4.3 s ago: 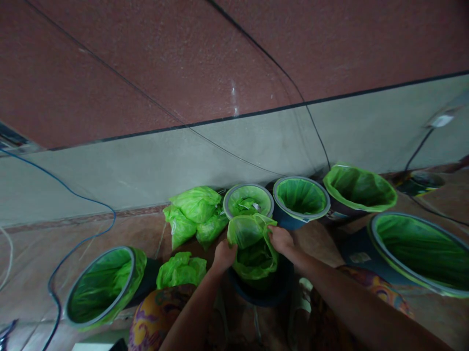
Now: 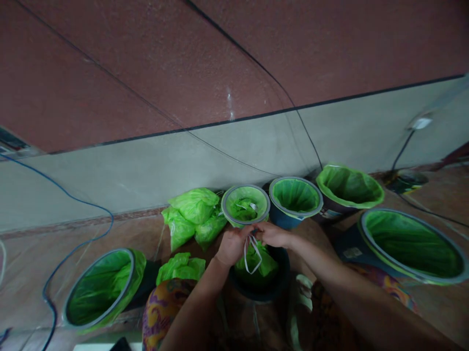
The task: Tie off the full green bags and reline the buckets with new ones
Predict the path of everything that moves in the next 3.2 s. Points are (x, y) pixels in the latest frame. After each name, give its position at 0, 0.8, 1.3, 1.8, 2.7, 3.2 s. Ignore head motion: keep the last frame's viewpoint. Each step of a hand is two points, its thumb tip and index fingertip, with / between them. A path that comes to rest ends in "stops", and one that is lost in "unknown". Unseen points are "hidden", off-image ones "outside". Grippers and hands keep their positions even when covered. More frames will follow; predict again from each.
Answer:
left hand: (250, 239)/(255, 234) (245, 237)/(245, 244) (257, 241)/(255, 236) (253, 237)/(253, 236) (249, 237)/(245, 237) (245, 237)/(250, 227)

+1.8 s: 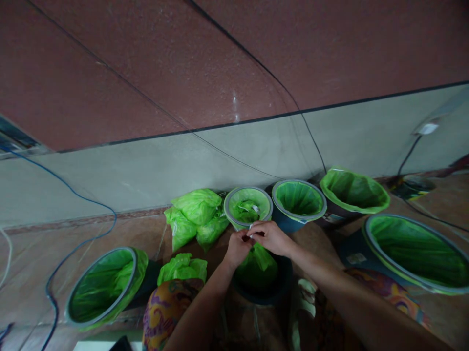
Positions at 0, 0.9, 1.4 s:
left hand: (256, 239)/(256, 238) (252, 239)/(248, 239) (248, 239)/(253, 229)
right hand: (253, 234)/(245, 234) (259, 243)/(256, 246) (259, 234)/(257, 240)

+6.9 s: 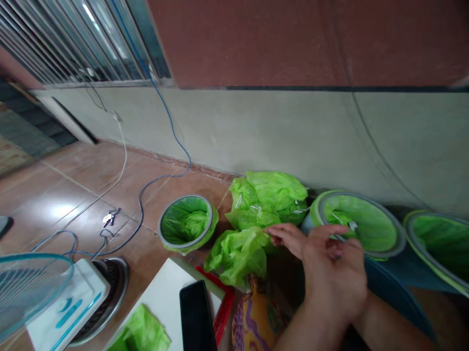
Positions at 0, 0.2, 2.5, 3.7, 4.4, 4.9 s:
empty green bin liner: hidden (279, 259) outside hidden outside outside
left hand: (360, 242)/(343, 218) (363, 245)/(327, 210) outside unknown

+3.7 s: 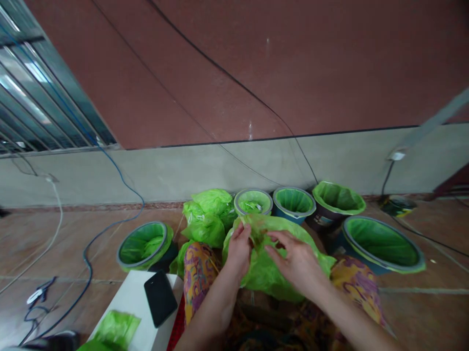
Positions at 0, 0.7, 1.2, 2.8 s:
empty green bin liner: (273, 257) (274, 245) (259, 211) (296, 250)
left hand: (252, 223)/(255, 221) (224, 231)/(223, 231) (225, 243)/(223, 247) (236, 224)/(240, 221)
right hand: (273, 242)/(269, 231) (330, 211)/(327, 209) (321, 254)/(314, 249) (350, 255)/(348, 242)

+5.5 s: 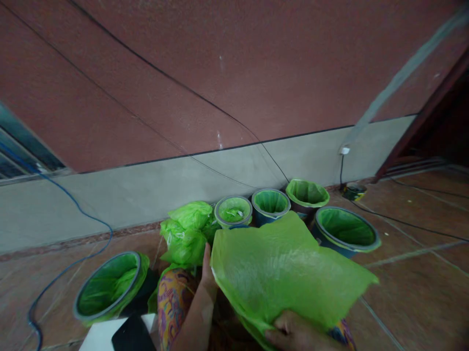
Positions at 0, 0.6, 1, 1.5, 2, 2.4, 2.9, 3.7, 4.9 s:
empty green bin liner: (286, 275) (286, 278) (284, 282) (278, 280) (282, 281) (270, 248) (250, 229) (256, 240) (241, 250)
left hand: (215, 242)/(231, 242) (240, 265)/(245, 261) (252, 282)/(249, 271) (239, 282)/(239, 273) (233, 270)/(231, 260) (210, 239)/(202, 227) (197, 242)/(198, 231) (191, 244)/(191, 243) unknown
right hand: (266, 336)/(287, 347) outside (284, 232)/(286, 225) (317, 280)/(323, 260) (309, 242)/(316, 249) (317, 216)/(312, 204) (301, 237)/(293, 222) (310, 219)/(306, 218) (270, 242)/(268, 240)

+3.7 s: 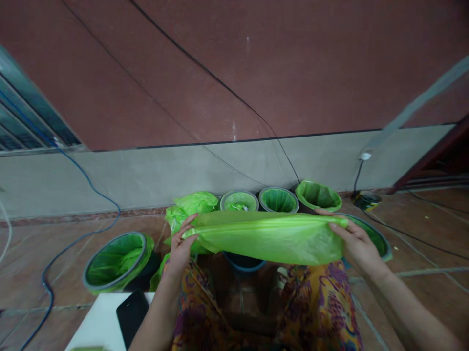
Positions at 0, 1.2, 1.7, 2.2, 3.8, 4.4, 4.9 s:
empty green bin liner: (265, 237) (246, 245) (242, 243) (245, 248) stops
right hand: (326, 223)/(321, 221) (277, 241)/(274, 238) unknown

